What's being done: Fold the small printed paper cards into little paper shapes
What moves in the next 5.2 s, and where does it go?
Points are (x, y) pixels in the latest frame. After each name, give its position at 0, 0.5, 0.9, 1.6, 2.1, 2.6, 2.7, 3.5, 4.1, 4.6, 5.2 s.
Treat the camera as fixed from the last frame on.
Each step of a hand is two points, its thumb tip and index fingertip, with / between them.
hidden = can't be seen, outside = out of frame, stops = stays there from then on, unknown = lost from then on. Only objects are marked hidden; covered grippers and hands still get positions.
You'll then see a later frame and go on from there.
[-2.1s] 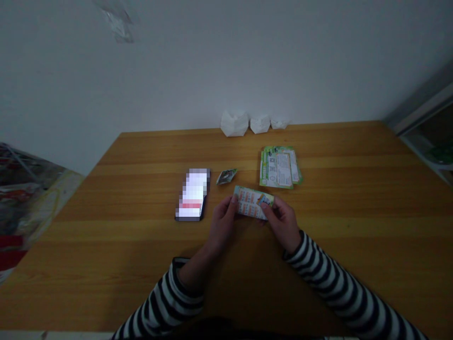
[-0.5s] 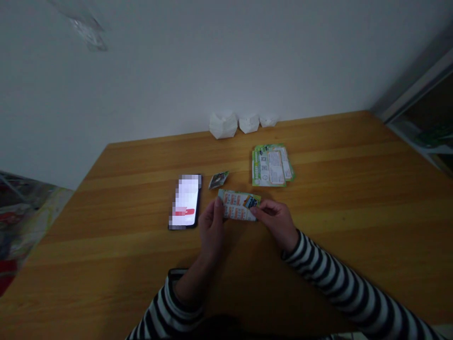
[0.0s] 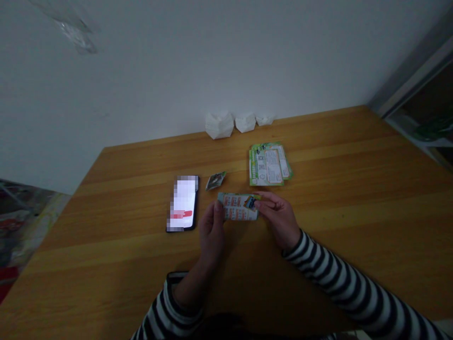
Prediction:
printed paper card with red text and a blue picture: (239, 207) (239, 207) (238, 209) (240, 213) (249, 213) (245, 218) (246, 218) (256, 222) (248, 232) (253, 225) (251, 215)
left hand: (220, 204)/(229, 209) (221, 203)/(230, 207) (221, 202)/(229, 208) (227, 202)/(235, 209) (242, 207)/(243, 209) (231, 201)/(238, 208) (234, 203)/(240, 208) (250, 218)/(249, 229) (244, 211)/(247, 219) (247, 214)/(250, 222) (244, 209)/(250, 212)
right hand: (254, 202)/(254, 195) (254, 205)/(254, 190) (255, 204)/(251, 197) (252, 209)/(248, 202) (255, 204)/(256, 204) (250, 209)/(252, 211) (251, 208)/(253, 210) (251, 208)/(257, 218) (245, 216)/(250, 223) (249, 211)/(253, 219) (255, 202)/(252, 191)

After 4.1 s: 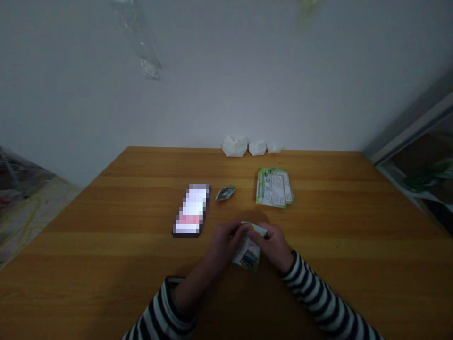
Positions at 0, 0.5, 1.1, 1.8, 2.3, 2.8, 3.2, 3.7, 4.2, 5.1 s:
printed paper card with red text and a blue picture: (249, 246) (254, 241) (254, 231) (247, 231) (247, 228) (252, 215) (250, 218) stops
left hand: (249, 226)/(249, 235) (250, 229)/(252, 238) (249, 224)/(253, 228) (246, 229)/(251, 220) (244, 231)/(250, 219) (245, 220)/(245, 206) (243, 220)/(244, 220) (240, 217)/(244, 213) stops
right hand: (249, 230)/(252, 239) (253, 227)/(255, 236) (260, 219)/(257, 209) (257, 231)/(248, 231) (258, 231)/(250, 231) (258, 222)/(257, 228) (253, 226)/(252, 227) (252, 223)/(248, 220) (252, 223)/(250, 225) (257, 218)/(254, 222)

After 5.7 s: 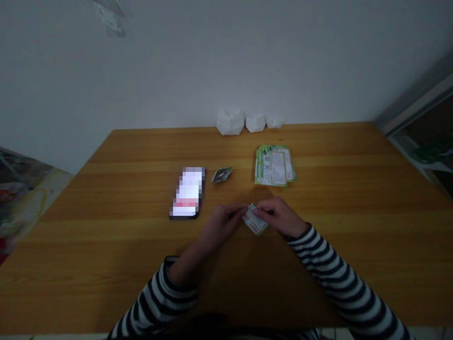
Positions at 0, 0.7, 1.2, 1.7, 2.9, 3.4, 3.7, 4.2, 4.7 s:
printed paper card with red text and a blue picture: (255, 219) (245, 212) (252, 205) (241, 208) (242, 224) (241, 222) (244, 226) (244, 214) (244, 212)
left hand: (248, 211)/(254, 209) (245, 204)/(244, 214) (248, 207)/(248, 217) (238, 201)/(239, 214) (246, 214)/(248, 222) (245, 212)/(247, 221) (247, 215)/(248, 219) (246, 206)/(246, 209) (246, 205)/(244, 209)
right hand: (252, 210)/(259, 222) (249, 205)/(254, 218) (255, 201)/(256, 213) (248, 206)/(250, 207) (249, 224)/(241, 209) (252, 220)/(242, 207) (246, 217)/(244, 211) (251, 210)/(256, 213) (252, 206)/(253, 200)

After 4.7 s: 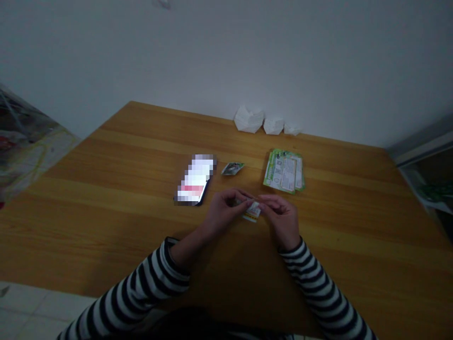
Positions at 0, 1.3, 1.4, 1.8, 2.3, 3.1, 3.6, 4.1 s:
left hand: (254, 203)/(250, 207) (251, 199)/(246, 204) (251, 199)/(246, 204) (250, 199)/(244, 204) (248, 198)/(242, 203) (253, 201)/(236, 196) (250, 199)/(242, 194) (251, 202)/(244, 197)
right hand: (259, 205)/(259, 200) (257, 208)/(257, 206) (256, 208)/(257, 206) (255, 207)/(261, 206) (259, 204)/(255, 206) (254, 209)/(255, 224) (248, 207)/(249, 217) (237, 214)/(239, 220)

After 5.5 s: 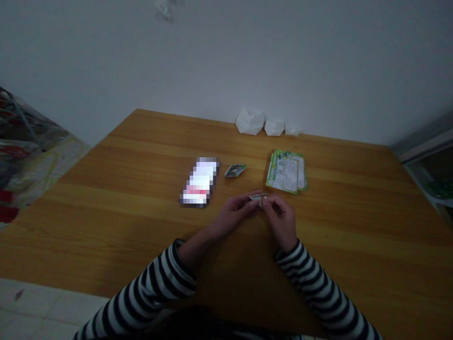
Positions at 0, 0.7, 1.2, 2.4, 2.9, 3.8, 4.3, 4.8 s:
left hand: (258, 201)/(264, 195) (250, 195)/(254, 197) (250, 193)/(253, 197) (254, 197)/(251, 202) (248, 192)/(249, 186) (258, 207)/(261, 194) (252, 202)/(250, 203) (256, 199)/(251, 200)
right hand: (262, 201)/(260, 207) (255, 204)/(258, 212) (255, 202)/(256, 209) (249, 204)/(257, 190) (249, 206)/(253, 188) (266, 201)/(264, 200) (263, 206)/(261, 203) (261, 203)/(262, 206)

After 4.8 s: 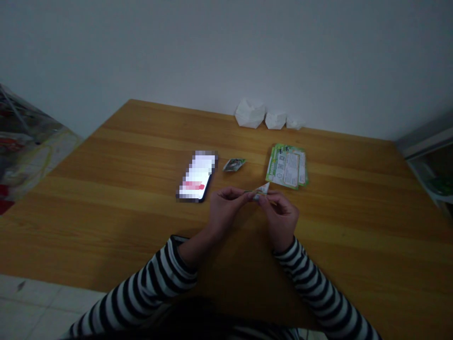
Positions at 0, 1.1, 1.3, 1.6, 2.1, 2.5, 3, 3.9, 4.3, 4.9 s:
printed paper card with red text and a blue picture: (259, 193) (255, 192) (255, 192) (256, 194) (258, 193) (259, 192) (244, 192) (258, 199) (257, 194) (257, 192)
left hand: (256, 194)/(250, 195) (249, 190)/(244, 192) (249, 190)/(242, 191) (251, 191)/(237, 184) (256, 201)/(254, 193) (252, 195)/(260, 188) (237, 179)/(240, 193) (250, 200)/(256, 197) (256, 199)/(256, 194) (256, 195)/(255, 197)
right hand: (261, 198)/(261, 201) (256, 197)/(257, 204) (255, 197)/(262, 197) (257, 198)/(272, 195) (264, 194)/(266, 181) (255, 198)/(249, 190) (248, 209)/(241, 200) (258, 203)/(258, 194) (264, 199)/(264, 199) (263, 198)/(264, 208)

